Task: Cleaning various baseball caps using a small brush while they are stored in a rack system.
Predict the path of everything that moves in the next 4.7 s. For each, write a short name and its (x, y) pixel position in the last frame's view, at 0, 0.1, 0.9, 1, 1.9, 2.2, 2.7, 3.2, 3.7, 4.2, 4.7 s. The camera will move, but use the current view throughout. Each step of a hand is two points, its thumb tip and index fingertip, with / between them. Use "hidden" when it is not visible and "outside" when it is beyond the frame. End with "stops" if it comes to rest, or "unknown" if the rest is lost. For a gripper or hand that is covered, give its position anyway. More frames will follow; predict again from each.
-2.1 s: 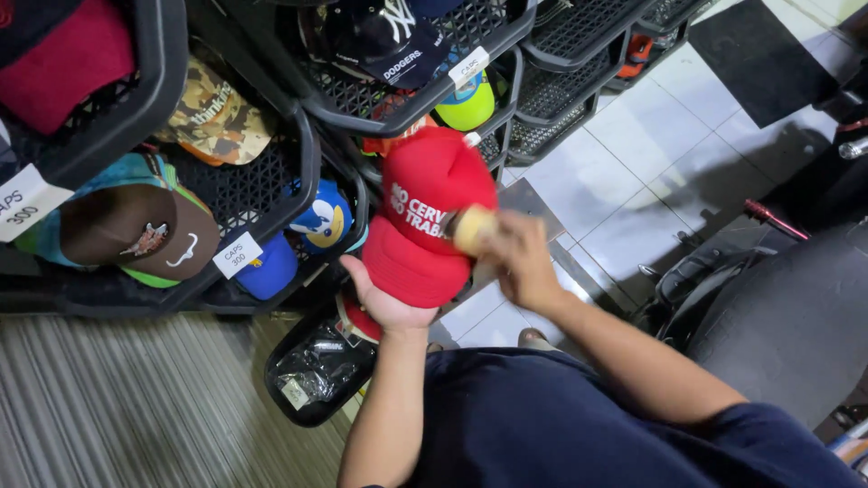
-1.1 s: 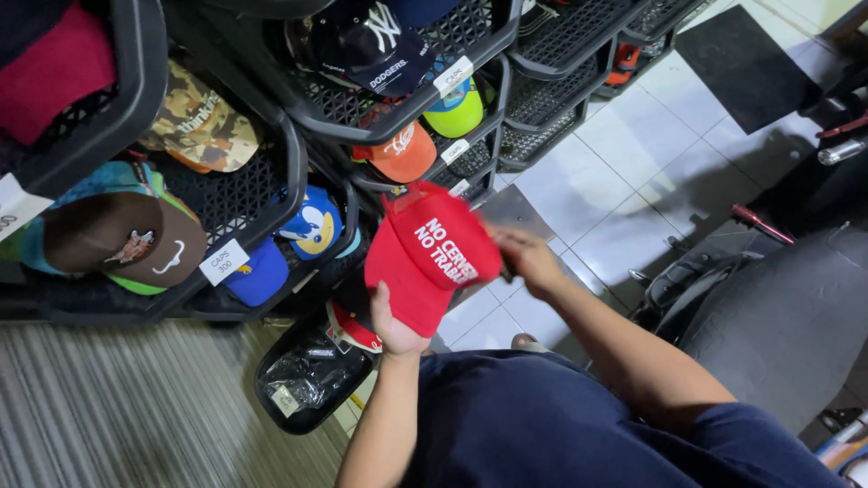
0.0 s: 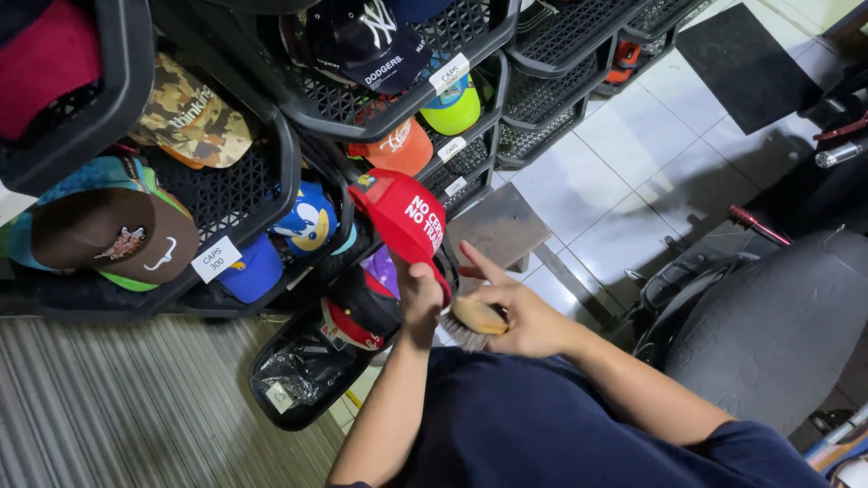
red trucker cap with white lettering: (404, 228) (411, 229) (453, 229) (456, 224) (391, 237) (413, 236) (419, 244) (432, 240) (421, 241) (395, 223) (406, 235)
small wooden brush: (475, 320) (473, 318) (519, 261) (526, 260) (471, 232) (431, 306) (459, 251) (436, 267) (455, 239) (463, 238) (526, 210)
left hand: (420, 257)/(402, 217) (407, 254)/(398, 215) (408, 244)/(390, 219) (371, 256)/(332, 226) (347, 293)/(365, 260) (351, 284)/(387, 235) (352, 291)/(411, 234) (446, 300)/(412, 257) (428, 301)/(392, 249) (407, 263)/(390, 245) (412, 269)/(386, 252)
right hand: (488, 341)/(461, 308) (486, 339)/(449, 300) (500, 281)/(508, 273) (505, 275)/(509, 262) (473, 256)/(481, 213) (422, 295)/(412, 277) (450, 265)/(450, 246) (445, 281)/(437, 253) (459, 267)/(449, 246) (470, 264)/(460, 244) (519, 212)/(542, 179)

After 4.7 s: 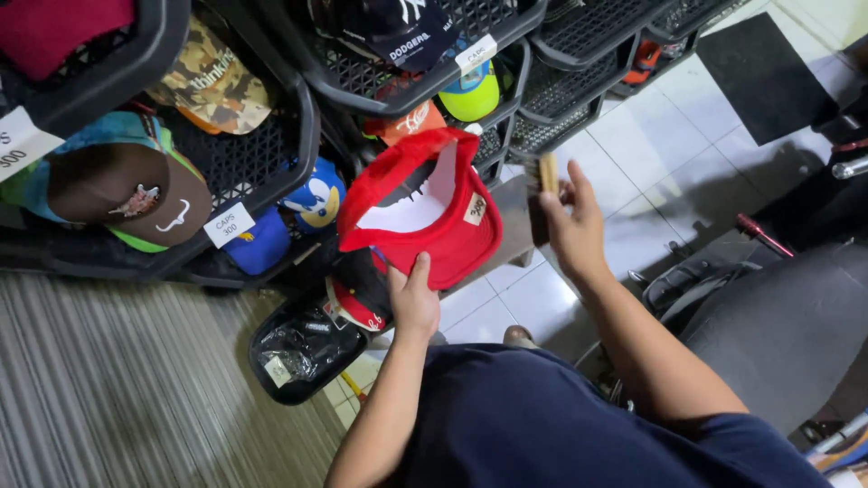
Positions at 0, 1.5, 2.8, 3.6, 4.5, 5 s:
red trucker cap with white lettering: (420, 210) (387, 240) (417, 265) (441, 260) (451, 250) (445, 257)
small wooden brush: (542, 194) (496, 304) (526, 179) (470, 200) (527, 202) (463, 227)
left hand: (424, 245)/(399, 226) (435, 235)/(437, 227) (375, 254)/(445, 235) (405, 245)/(417, 227) (432, 263)/(437, 244) (416, 259)/(433, 235)
right hand: (536, 195)/(560, 164) (518, 326)/(489, 291) (526, 191)/(536, 153) (475, 225)/(479, 187) (532, 208)/(543, 174) (472, 258)/(467, 228)

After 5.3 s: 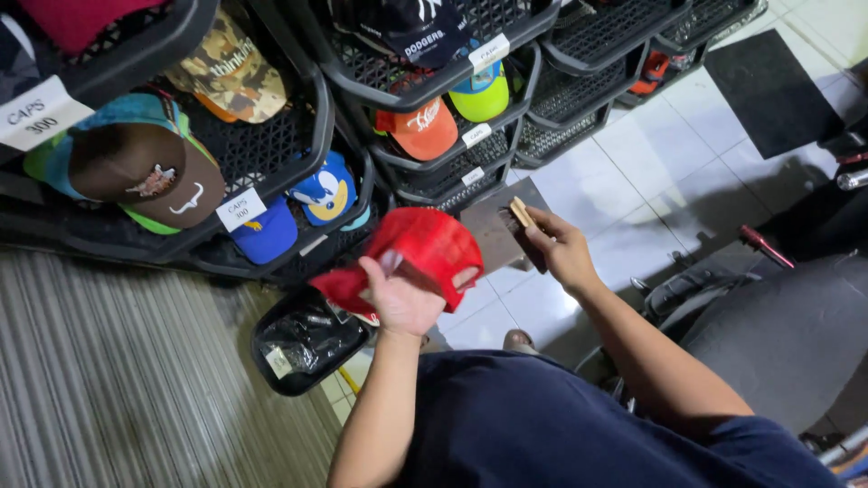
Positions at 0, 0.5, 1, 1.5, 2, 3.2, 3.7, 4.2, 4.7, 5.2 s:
red trucker cap with white lettering: (414, 258) (414, 235) (419, 239) (431, 245) (422, 228) (471, 189) (453, 193) (418, 212) (379, 206) (7, 4)
small wooden brush: (523, 228) (447, 261) (479, 220) (480, 210) (559, 225) (534, 241) (509, 266) (537, 246) (481, 259) (445, 281)
left hand: (372, 248)/(427, 223) (468, 270)/(467, 246) (459, 281)/(459, 247) (456, 284)/(456, 233) (450, 285)/(455, 285) (475, 241)/(468, 218) (433, 199)/(447, 181) (363, 219)/(385, 190) (405, 280)/(426, 254) (148, 99)/(142, 79)
right hand: (523, 228)/(525, 212) (467, 274)/(458, 257) (483, 255)/(483, 234) (485, 232)/(479, 206) (547, 238)/(541, 211) (515, 253)/(520, 242) (518, 261)/(510, 235) (543, 252)/(506, 229) (477, 271)/(460, 241) (439, 299)/(423, 257)

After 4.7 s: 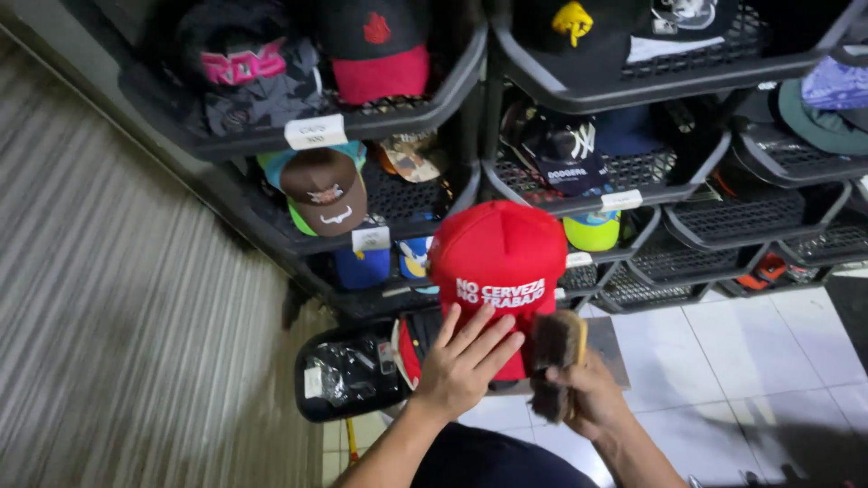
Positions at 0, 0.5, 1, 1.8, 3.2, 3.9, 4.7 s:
red trucker cap with white lettering: (496, 278) (362, 67) (370, 26) (370, 91) stops
small wooden brush: (557, 363) (520, 368) (510, 389) (525, 406) (503, 341) (561, 338) (608, 323)
camouflage cap: (411, 155) (411, 155) (411, 155) (411, 155) (553, 281) (603, 293) (515, 311)
left hand: (493, 349)/(522, 334) (385, 140)/(395, 129) (389, 101)/(395, 58) (429, 185)/(438, 189) (473, 309)/(502, 299) (522, 314)/(546, 296) (440, 316)/(477, 296)
right hand: (552, 373)/(542, 339) (510, 381)/(506, 337) (499, 393)/(501, 354) (514, 400)/(524, 375) (518, 371)/(508, 338) (562, 358)/(568, 330) (611, 307)/(614, 297)

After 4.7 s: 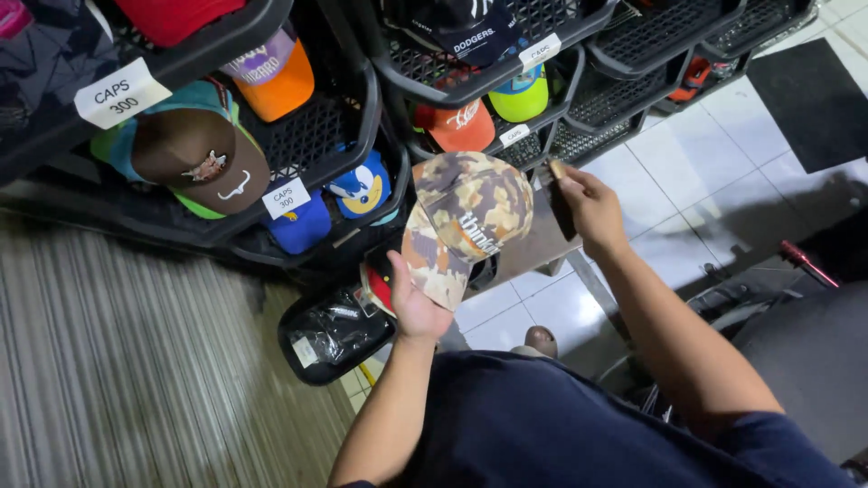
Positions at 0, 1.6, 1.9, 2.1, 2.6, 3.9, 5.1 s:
small wooden brush: (560, 192) (543, 268) (515, 290) (511, 315) (482, 242) (494, 228) (537, 244)
camouflage cap: (461, 220) (471, 232) (454, 220) (459, 224) (480, 241) (465, 221) (462, 236)
left hand: (389, 253)/(420, 217) (402, 227)/(398, 213) (379, 222)/(400, 190) (386, 196)/(415, 177) (429, 221)/(478, 205) (460, 242)/(473, 216) (413, 246)/(433, 248)
right hand: (559, 175)/(559, 163) (532, 287)/(532, 241) (522, 298)/(520, 277) (524, 305)/(512, 297) (495, 248)/(502, 213) (501, 240)/(497, 210) (527, 238)/(527, 217)

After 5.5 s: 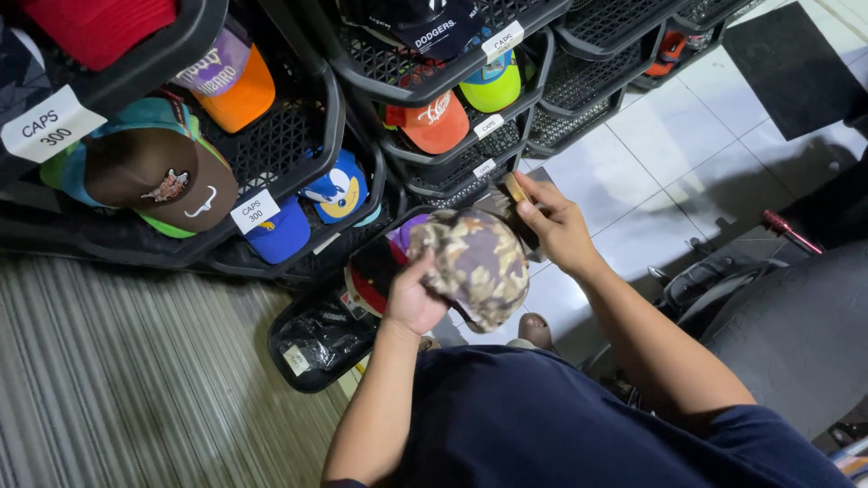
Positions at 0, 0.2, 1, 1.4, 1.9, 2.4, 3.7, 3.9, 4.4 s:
small wooden brush: (518, 197) (473, 234) (444, 231) (462, 224) (484, 216) (494, 244) (564, 232) (570, 226) (533, 261)
camouflage cap: (472, 264) (471, 273) (430, 242) (451, 245) (453, 254) (432, 257) (470, 184) (482, 166) (451, 210)
left hand: (425, 251)/(448, 232) (452, 260)/(465, 240) (474, 290)/(468, 234) (446, 284)/(431, 212) (472, 281)/(469, 240) (467, 300)/(472, 279) (420, 214)/(417, 218) (424, 205)/(423, 198) (438, 231)/(451, 214)
right hand: (516, 205)/(518, 175) (476, 254)/(471, 215) (450, 251)/(446, 214) (509, 230)/(500, 235) (484, 232)/(487, 217) (479, 232)/(473, 237) (548, 235)/(533, 211) (551, 223)/(542, 197) (515, 260)/(509, 257)

